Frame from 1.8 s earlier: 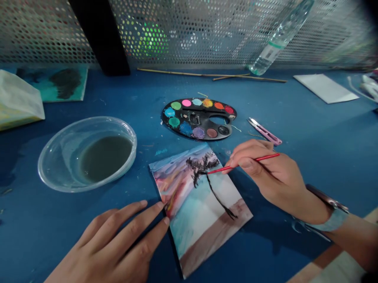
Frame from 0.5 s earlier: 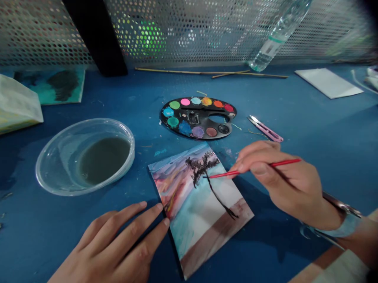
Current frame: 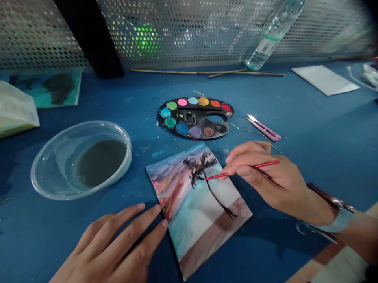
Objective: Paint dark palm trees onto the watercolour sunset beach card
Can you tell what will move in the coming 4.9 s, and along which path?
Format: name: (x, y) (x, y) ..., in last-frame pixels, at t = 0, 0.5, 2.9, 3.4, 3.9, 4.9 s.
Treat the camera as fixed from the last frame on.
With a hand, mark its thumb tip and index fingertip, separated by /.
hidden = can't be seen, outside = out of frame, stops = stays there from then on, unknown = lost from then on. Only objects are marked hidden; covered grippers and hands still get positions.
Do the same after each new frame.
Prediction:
thin red paintbrush: (240, 171) (254, 158) (249, 153) (279, 141) (262, 144) (233, 150)
right hand: (235, 169)/(229, 176) (251, 153)/(242, 164) (247, 148)/(239, 162) (273, 136)/(259, 150) unknown

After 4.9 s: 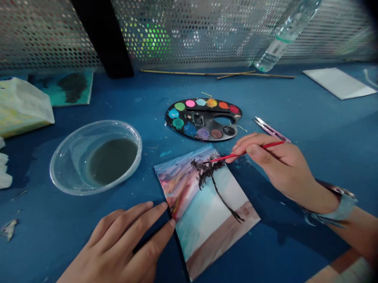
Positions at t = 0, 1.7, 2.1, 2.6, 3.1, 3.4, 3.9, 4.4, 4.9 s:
thin red paintbrush: (243, 153) (295, 132) (351, 97) (257, 73) (94, 150) (94, 106) (134, 106) (214, 102) (213, 107)
left hand: (140, 244)/(176, 224) (141, 249)/(167, 229) (145, 241)/(140, 250) (64, 193)/(46, 152) (74, 153)/(76, 135) (67, 149)/(71, 135) (68, 146)/(71, 132) (57, 186)/(57, 163) (26, 207)/(41, 176)
right hand: (244, 148)/(233, 158) (303, 120)/(284, 130) (346, 95)/(336, 99) (244, 68)/(218, 104) (85, 144)/(97, 157) (78, 91)/(93, 113) (119, 89)/(137, 108) (214, 102)/(210, 114) (211, 103)/(208, 119)

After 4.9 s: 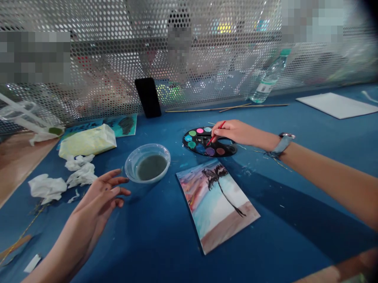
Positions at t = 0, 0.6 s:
thin red paintbrush: (216, 133) (249, 136)
left hand: (122, 183)/(121, 173) (129, 186)/(126, 178)
right hand: (214, 130)/(214, 140) (249, 133)/(246, 143)

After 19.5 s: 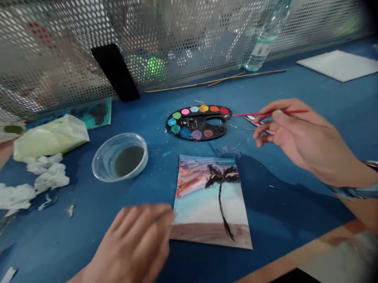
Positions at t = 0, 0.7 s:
thin red paintbrush: (268, 113) (268, 136)
sunset beach card with palm tree: (211, 200) (202, 196)
left hand: (161, 236)/(175, 223) (155, 183)/(166, 175)
right hand: (270, 118)/(263, 117) (260, 143)/(238, 135)

